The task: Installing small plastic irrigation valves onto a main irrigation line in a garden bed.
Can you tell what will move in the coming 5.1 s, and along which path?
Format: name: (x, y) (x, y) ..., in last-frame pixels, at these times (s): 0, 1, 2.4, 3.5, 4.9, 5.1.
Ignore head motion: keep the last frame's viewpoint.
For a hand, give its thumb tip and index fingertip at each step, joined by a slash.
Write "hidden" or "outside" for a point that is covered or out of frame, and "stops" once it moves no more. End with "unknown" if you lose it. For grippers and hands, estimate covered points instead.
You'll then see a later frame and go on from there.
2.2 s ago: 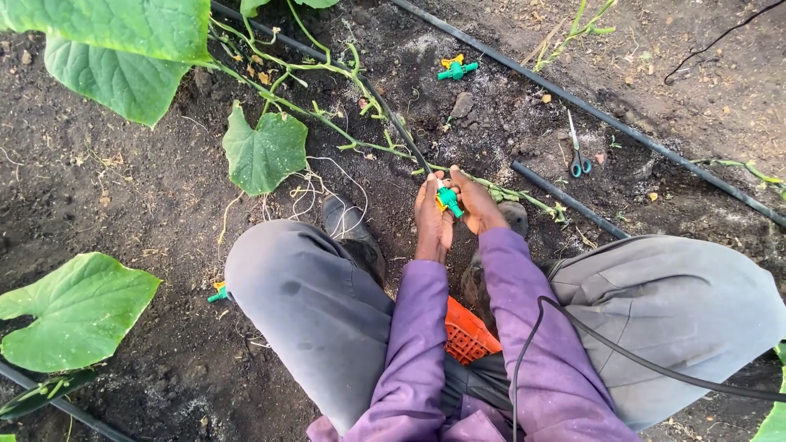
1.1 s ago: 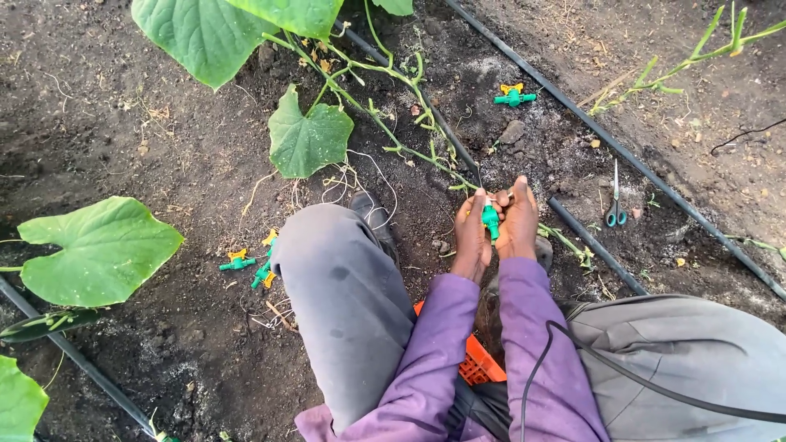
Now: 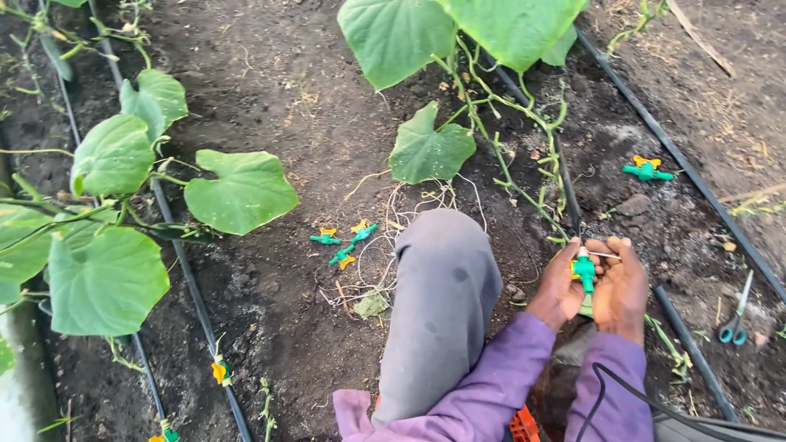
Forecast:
green valve with yellow handle and white string wrap: (585, 270) (584, 263) (588, 269) (596, 275) (654, 261) (653, 257)
black irrigation hose section: (550, 133) (550, 133) (550, 133) (550, 133) (564, 147) (563, 146)
left hand: (579, 238)/(583, 248) (579, 230)/(592, 235) (584, 240)/(588, 246) (602, 242)/(613, 250) (628, 243)/(624, 242) (631, 234)/(633, 238)
right hand: (622, 242)/(611, 242) (617, 232)/(600, 234) (625, 234)/(613, 234) (652, 243)/(644, 256) (659, 260)/(664, 254) (663, 258)/(665, 252)

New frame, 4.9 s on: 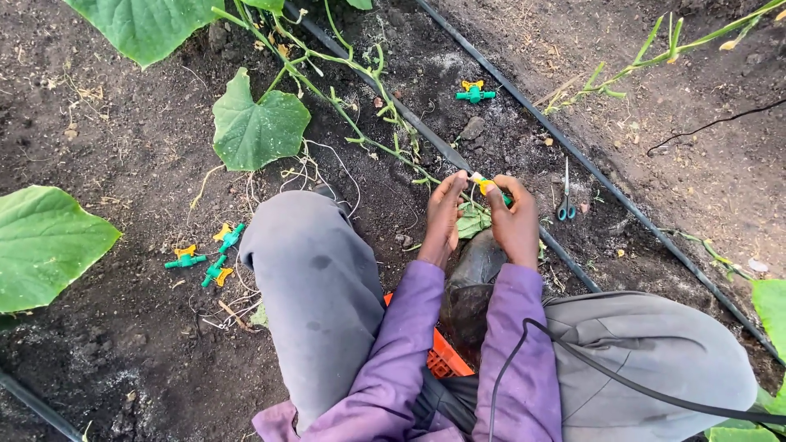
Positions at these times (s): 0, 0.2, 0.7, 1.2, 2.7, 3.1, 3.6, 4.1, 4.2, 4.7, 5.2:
left hand: (466, 177)/(465, 176) (467, 168)/(471, 170) (466, 165)/(476, 163) (461, 170)/(472, 167) (458, 154)/(472, 159) (472, 182)/(473, 177) (465, 171)/(469, 173) (461, 169)/(468, 168) (457, 167)/(466, 163) (453, 164)/(464, 159) (444, 157)/(455, 152)
right hand: (491, 186)/(495, 179) (493, 184)/(494, 177) (492, 180)/(490, 173) (487, 184)/(486, 177) (505, 188)/(490, 193) stops

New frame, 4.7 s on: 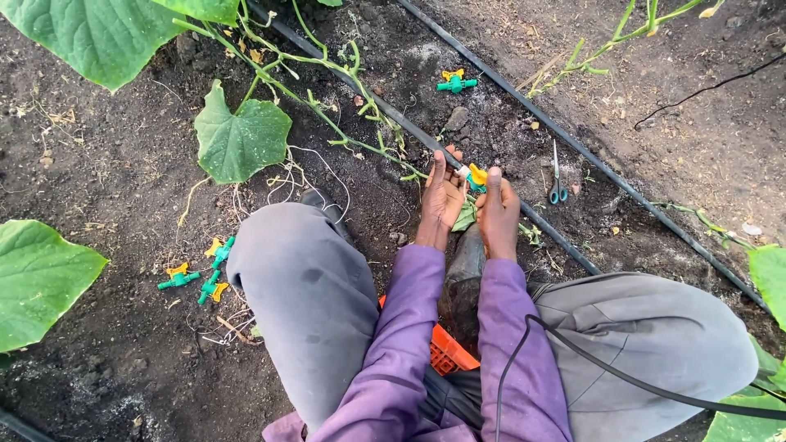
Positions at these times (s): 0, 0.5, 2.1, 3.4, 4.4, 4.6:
green valve with yellow handle and white string wrap: (476, 178) (475, 175) (492, 172) (504, 158) (512, 156) (512, 157)
black irrigation hose section: (365, 92) (363, 92) (337, 44) (413, 70) (423, 66) (423, 67)
black irrigation hose section: (560, 239) (560, 239) (560, 239) (607, 220) stops
left hand: (439, 154)/(450, 149) (429, 148)/(440, 142) (485, 162)/(484, 156) (495, 150)/(487, 146) (506, 147)/(488, 144) (504, 146)/(488, 143)

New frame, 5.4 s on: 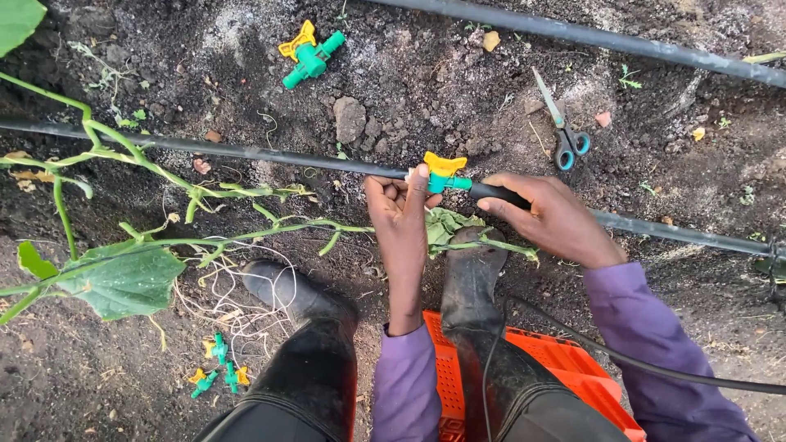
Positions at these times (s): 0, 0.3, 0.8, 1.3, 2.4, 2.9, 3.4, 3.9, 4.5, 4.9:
green valve with yellow handle and white string wrap: (442, 177) (442, 178) (443, 179) (444, 185) (445, 190) (446, 189) (446, 192) (447, 187) (448, 191) (450, 185)
black irrigation hose section: (206, 149) (202, 147) (205, 145) (218, 145) (250, 145) (242, 148) (236, 149) stops
black irrigation hose section: (629, 225) (624, 224) (623, 223) (635, 222) (654, 229) (645, 226) (641, 226) (636, 223) stops
left hand: (424, 169)/(407, 176) (420, 171)/(404, 174) (420, 174)/(403, 166) (422, 183)/(404, 167) (423, 185)/(408, 169) (425, 184)/(411, 172) (423, 188)/(409, 175) (426, 187)/(410, 172) stops
right hand: (484, 206)/(473, 197) (476, 197)/(470, 187) (473, 193)/(467, 185) (476, 198)/(469, 182) (506, 213)/(503, 196) (502, 209)/(501, 203) (498, 210)/(499, 205) (501, 208)/(501, 207) (498, 205)/(501, 211) (497, 203)/(502, 212)

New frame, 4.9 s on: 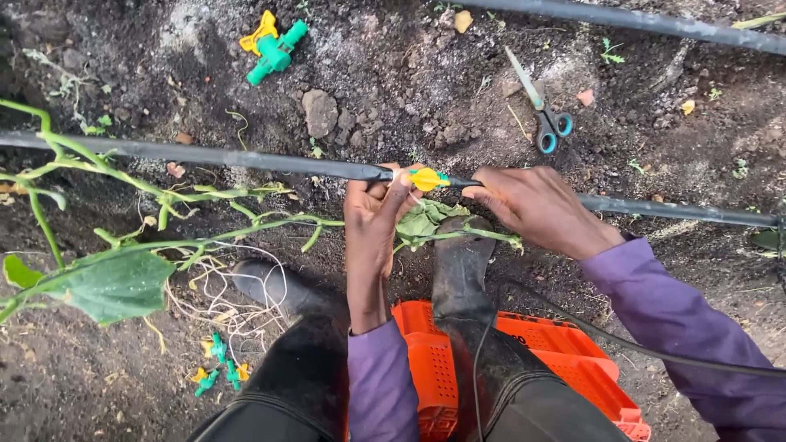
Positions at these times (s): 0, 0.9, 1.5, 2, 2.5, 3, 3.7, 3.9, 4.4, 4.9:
green valve with yellow handle and white string wrap: (426, 179) (424, 180) (426, 186) (425, 191) (424, 192) (427, 181) (427, 188) (426, 190) (423, 196) (420, 208)
black irrigation hose section: (196, 155) (192, 158) (190, 161) (184, 162) (183, 163) (189, 155) (186, 157) (187, 160) (187, 168) (193, 175)
black irrigation hose section: (618, 205) (610, 204) (617, 208) (615, 215) (613, 213) (607, 201) (613, 214) (612, 217) (616, 212) (606, 218)
left hand: (404, 182)/(390, 169) (401, 181)/(388, 169) (403, 187)/(391, 173) (405, 190)/(391, 174) (402, 195)/(388, 182) (404, 185)/(396, 170) (408, 193)/(406, 174) (406, 191)/(402, 174) (398, 202)/(399, 177) (392, 205)/(386, 182)
right hand: (476, 195)/(483, 203) (472, 196)/(463, 176) (457, 199)/(456, 185) (460, 200)/(453, 191) (452, 202)/(448, 195) (453, 204)/(453, 181) (468, 204)/(481, 213) (470, 204)/(479, 214) (463, 208)/(469, 207) (468, 203)/(446, 204)

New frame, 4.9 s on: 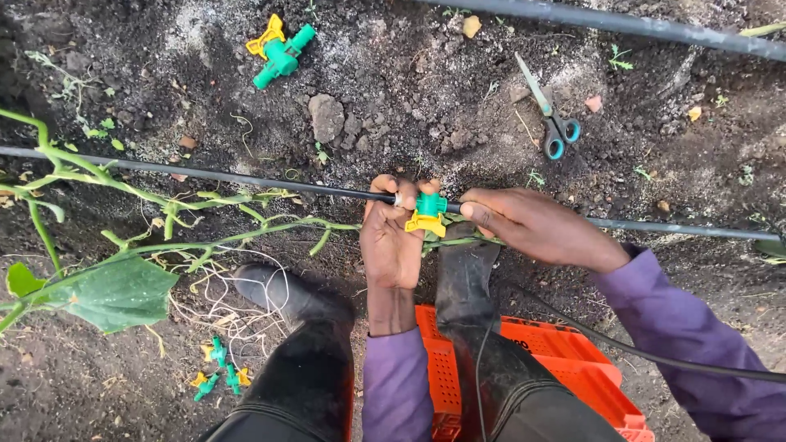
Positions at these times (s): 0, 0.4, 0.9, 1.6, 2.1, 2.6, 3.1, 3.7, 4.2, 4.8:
green valve with yellow handle and white string wrap: (429, 210) (431, 223) (435, 226) (445, 230) (439, 229) (438, 208) (434, 191) (437, 210) (438, 212) (434, 194)
black irrigation hose section: (199, 173) (169, 176) (177, 184) (192, 179) (182, 176) (163, 164) (188, 160) (202, 174) (200, 180) (194, 162)
black irrigation hose section: (618, 223) (607, 236) (620, 241) (670, 246) (689, 252) (641, 228) (621, 214) (627, 230) (629, 230) (618, 213)
left hand: (399, 206)/(394, 183) (361, 176)/(388, 217) (367, 174)/(391, 219) (361, 174)/(390, 228) (374, 160)/(389, 219) (371, 152)/(392, 198) (374, 162)/(390, 168) (344, 164)/(391, 199) (344, 170)/(390, 203) (351, 151)/(391, 182)
right hand: (477, 206)/(454, 206) (468, 219)/(443, 212) (462, 224)/(442, 234) (475, 246)/(498, 260) (460, 231)/(485, 265) (454, 209)/(448, 224) (482, 207)/(478, 183) (476, 219)/(475, 206) (472, 222)/(459, 207) (462, 208)/(456, 187)

